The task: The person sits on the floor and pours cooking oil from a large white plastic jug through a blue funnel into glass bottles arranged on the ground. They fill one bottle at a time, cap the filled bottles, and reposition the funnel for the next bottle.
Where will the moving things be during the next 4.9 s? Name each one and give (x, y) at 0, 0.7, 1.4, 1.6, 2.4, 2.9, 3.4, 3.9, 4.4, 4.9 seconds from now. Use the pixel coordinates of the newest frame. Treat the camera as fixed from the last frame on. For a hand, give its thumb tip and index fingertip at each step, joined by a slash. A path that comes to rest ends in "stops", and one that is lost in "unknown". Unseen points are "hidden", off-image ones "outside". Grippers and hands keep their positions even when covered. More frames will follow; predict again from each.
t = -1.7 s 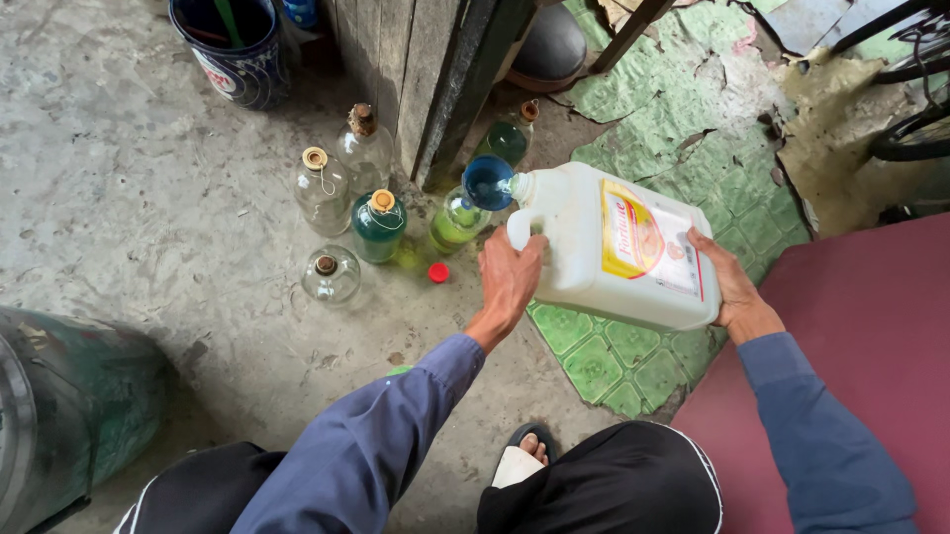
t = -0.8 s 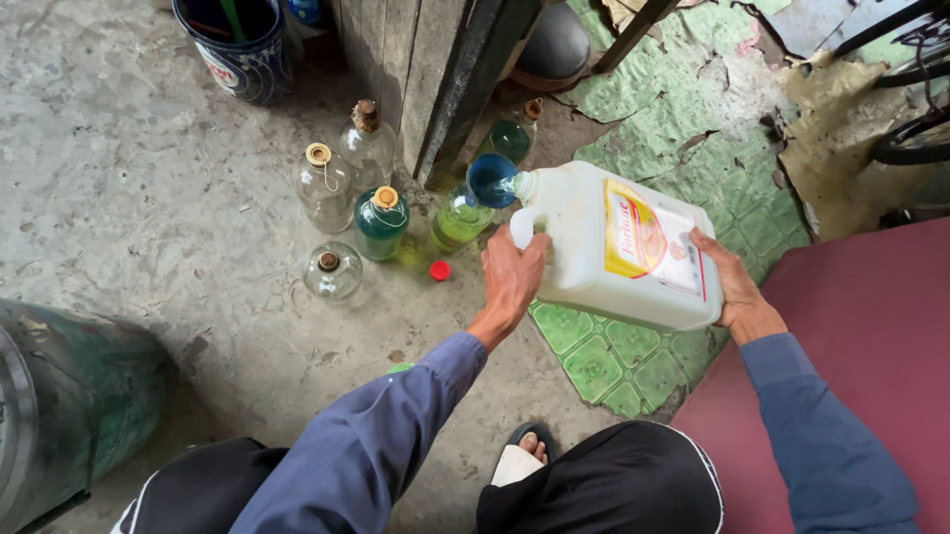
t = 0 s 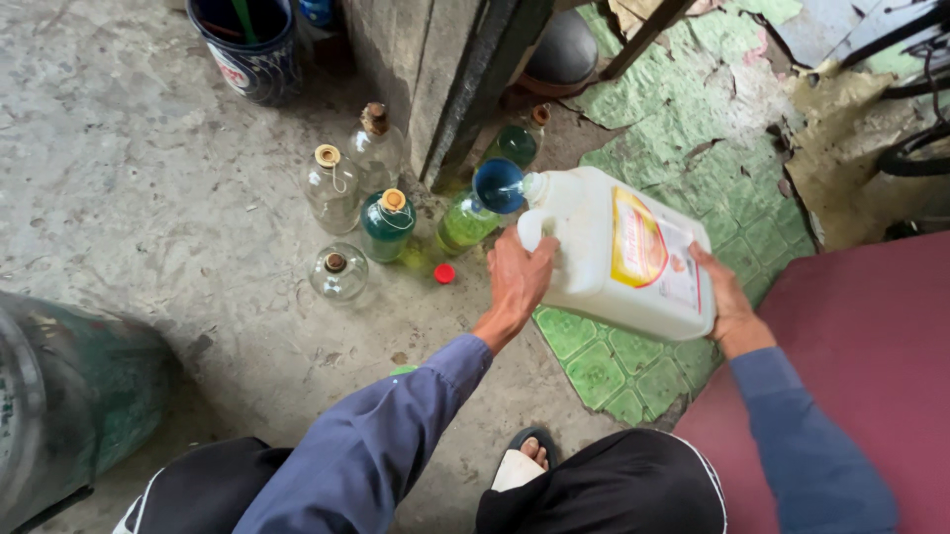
white plastic oil jug: (619, 252) (653, 229) (600, 231) (601, 216) stops
clear glass bottle with dark stopper: (338, 273) (338, 273) (338, 273) (338, 273) (347, 234) (290, 197) (267, 141) (322, 143) (312, 142) (312, 142)
clear glass bottle with string: (334, 193) (334, 193) (334, 193) (334, 193) (334, 193) (331, 148) (366, 257) (400, 249) (391, 241) (379, 241)
tan cork stopper: (327, 156) (327, 156) (327, 156) (327, 156) (327, 156) (325, 89) hidden hidden hidden hidden
left hand: (552, 243)/(543, 235) (674, 218)/(634, 214) (651, 275)/(602, 257) (602, 307)/(582, 265) (365, 262)/(347, 190) (316, 229)/(270, 163) (295, 169)/(238, 105) (346, 174)/(304, 110) (351, 262)/(311, 224) (388, 270)/(368, 246)
right hand: (689, 241)/(660, 244) (683, 244)/(640, 231) (738, 191)/(719, 193) (763, 140)/(742, 135) (339, 232)/(342, 204) (291, 110)/(288, 61) (393, 266)/(370, 243) (403, 258)/(412, 233) (399, 244)/(405, 221) (394, 248)/(389, 222)

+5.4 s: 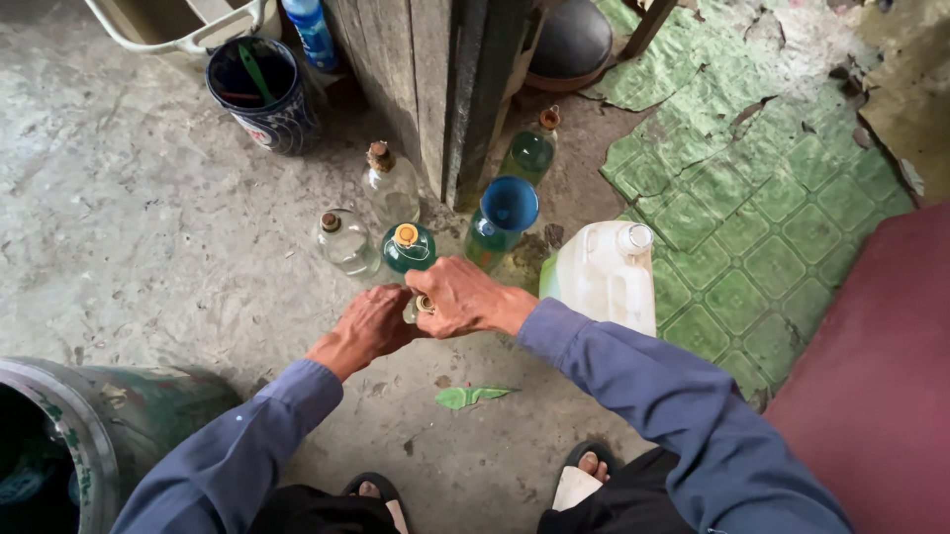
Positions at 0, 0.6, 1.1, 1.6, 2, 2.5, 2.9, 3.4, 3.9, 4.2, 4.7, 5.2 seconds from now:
blue funnel: (509, 203) (509, 203) (511, 187) (438, 266) (419, 290) (417, 294) (417, 294) (417, 294) (423, 290) stops
glass bottle of green liquid: (487, 240) (487, 240) (487, 240) (487, 240) (487, 240) (486, 229) (483, 227) (493, 246) (497, 296) (490, 301) (487, 305) (499, 322)
tan cork stopper: (423, 303) (443, 330) stops
tan cork stopper: hidden hidden hidden hidden hidden hidden hidden (473, 210) (464, 284) hidden hidden hidden
left hand: (427, 330)/(412, 303) (432, 332)/(419, 270) (432, 334)/(419, 270) (429, 338)/(405, 283) (421, 343)/(409, 278) (416, 355)/(392, 293) (398, 280)/(380, 279) (402, 249)/(389, 256) (403, 263)/(405, 264) stops
right hand: (417, 309)/(424, 293) (468, 284)/(488, 263) (539, 178)/(547, 186) (467, 251)/(473, 261) (455, 274)/(464, 284) (449, 243)/(511, 190) (449, 229)/(500, 191) (473, 270)/(499, 219) (490, 332)/(501, 261) (491, 335)/(488, 269) (489, 342)/(484, 273) (491, 354)/(494, 277)

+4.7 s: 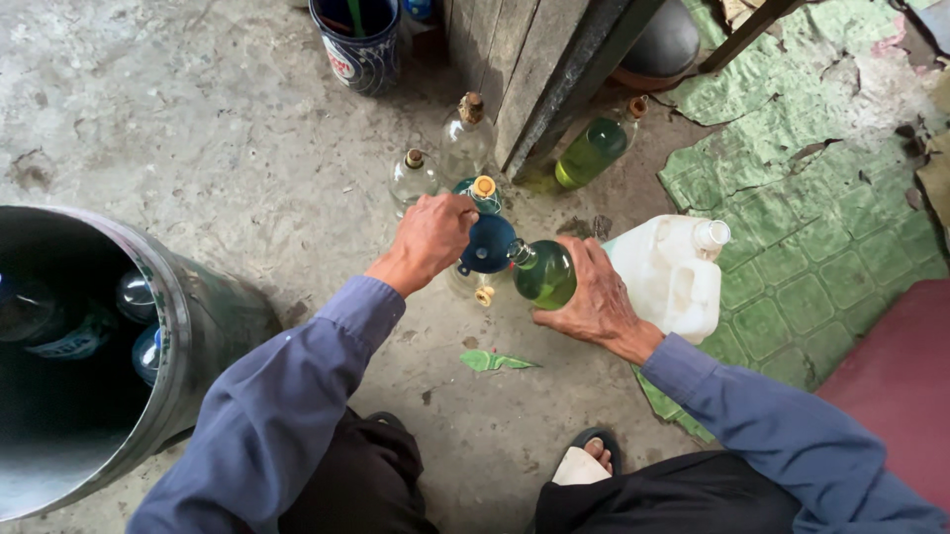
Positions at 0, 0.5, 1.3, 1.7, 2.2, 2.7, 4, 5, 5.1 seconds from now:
glass bottle of green liquid: (549, 276) (561, 292) (571, 298) (569, 298) (563, 296) (557, 285) (555, 197) (547, 201) (547, 201)
right hand: (540, 313)/(549, 246) (542, 323)/(560, 251) (552, 328)/(571, 255) (551, 328)/(570, 254) (542, 324)/(560, 257) (537, 319)/(561, 252) (519, 189)/(589, 169) (575, 139)/(559, 149) (562, 139)/(550, 147)

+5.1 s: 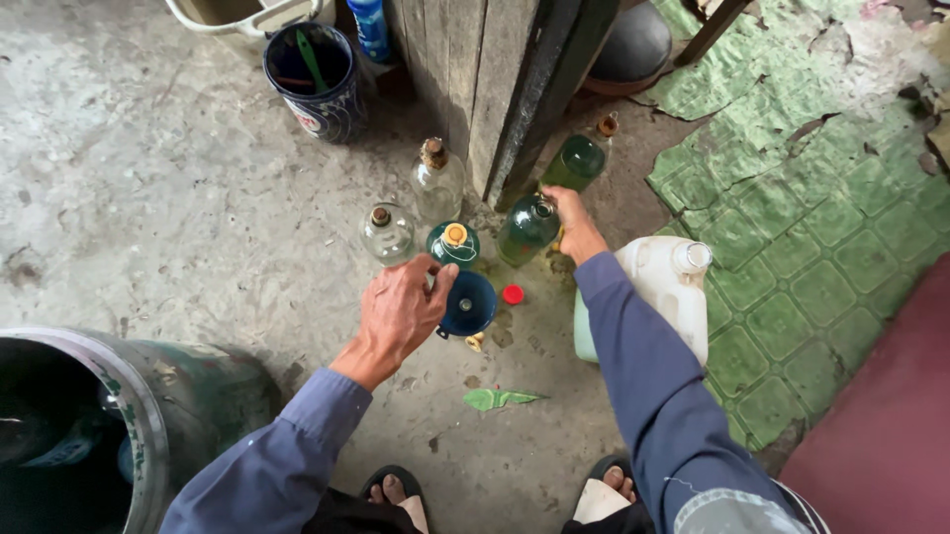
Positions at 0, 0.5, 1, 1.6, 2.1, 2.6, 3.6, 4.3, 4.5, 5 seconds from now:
white plastic oil jug: (661, 297) (661, 297) (661, 297) (661, 297) (661, 297) (661, 297) (660, 297) (695, 306) (698, 295) (680, 286)
blue funnel: (468, 303) (469, 303) (469, 301) (467, 298) (490, 240) (538, 184) (555, 195) stops
tan cork stopper: hidden (541, 185) (584, 169) (571, 197) (566, 204) (560, 211) hidden hidden hidden hidden
left hand: (454, 268)/(437, 277) (461, 262)/(441, 277) (461, 260)/(441, 275) (451, 277)/(440, 275) (461, 222)/(450, 229) (511, 173)/(503, 177) (698, 328)/(653, 323) (707, 305)/(693, 304) (681, 277)/(673, 280) (626, 258)/(622, 268)
right hand: (535, 166)/(525, 175) (539, 180)/(535, 177) (578, 164)/(583, 166) (556, 189)/(578, 194) (666, 217)/(685, 203) (708, 295)/(708, 291) (652, 308)/(641, 286) (727, 300)/(686, 288) (749, 290)/(703, 279) (751, 268)/(715, 261)

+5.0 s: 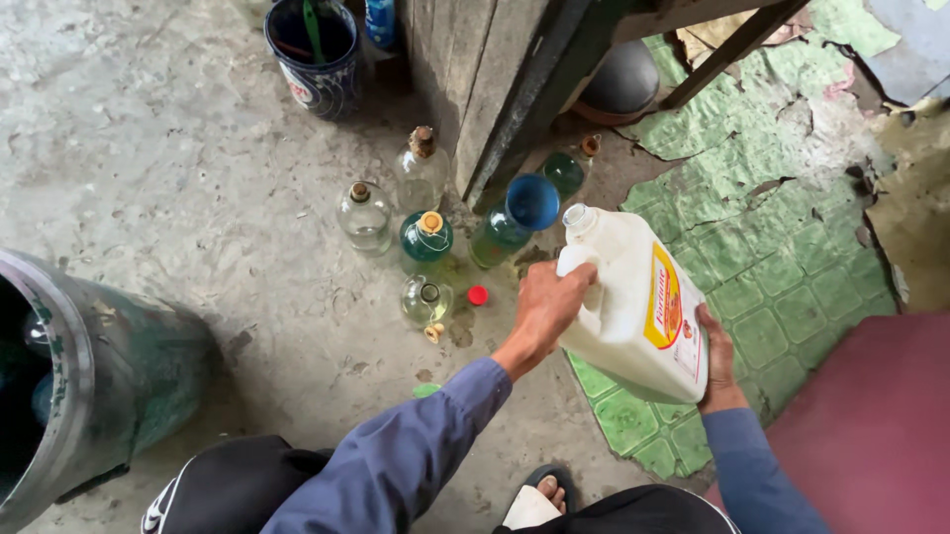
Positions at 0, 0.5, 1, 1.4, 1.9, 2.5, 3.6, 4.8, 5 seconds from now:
white plastic oil jug: (635, 306) (640, 305) (647, 302) (654, 298) (659, 300) (664, 298) stops
right hand: (700, 302)/(669, 292) (714, 301)/(682, 294) (726, 297)/(697, 293) (737, 294)/(708, 291) (744, 292)/(716, 289) (753, 290)/(724, 289) (750, 291)/(722, 287) (756, 288)/(728, 284) (759, 288)/(734, 286)

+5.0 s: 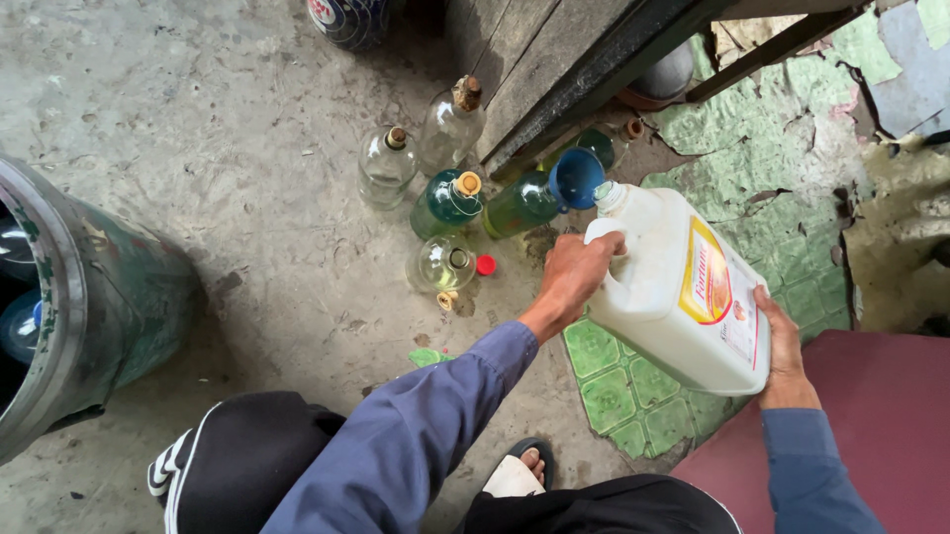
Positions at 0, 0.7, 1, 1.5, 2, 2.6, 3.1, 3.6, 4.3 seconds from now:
white plastic oil jug: (678, 289) (674, 290) (657, 288) (653, 296) (636, 298) (619, 299) stops
blue funnel: (577, 178) (577, 178) (577, 178) (577, 178) (577, 178) (577, 178) (572, 181) (562, 153) (465, 217)
left hand: (619, 244)/(613, 257) (619, 245)/(611, 258) (616, 247)/(605, 258) (672, 268)/(655, 277) (687, 336)/(644, 329) (586, 226)/(577, 215) (566, 221)/(587, 153) (565, 191)/(559, 118) (477, 253)/(465, 177)
right hand: (760, 289)/(732, 285) (752, 290)/(723, 285) (726, 296)/(692, 285) (702, 304)/(655, 286) (702, 309)/(682, 296) (583, 172)/(573, 158) (546, 170)/(535, 156) (565, 148)/(561, 159) (551, 180)/(562, 149)

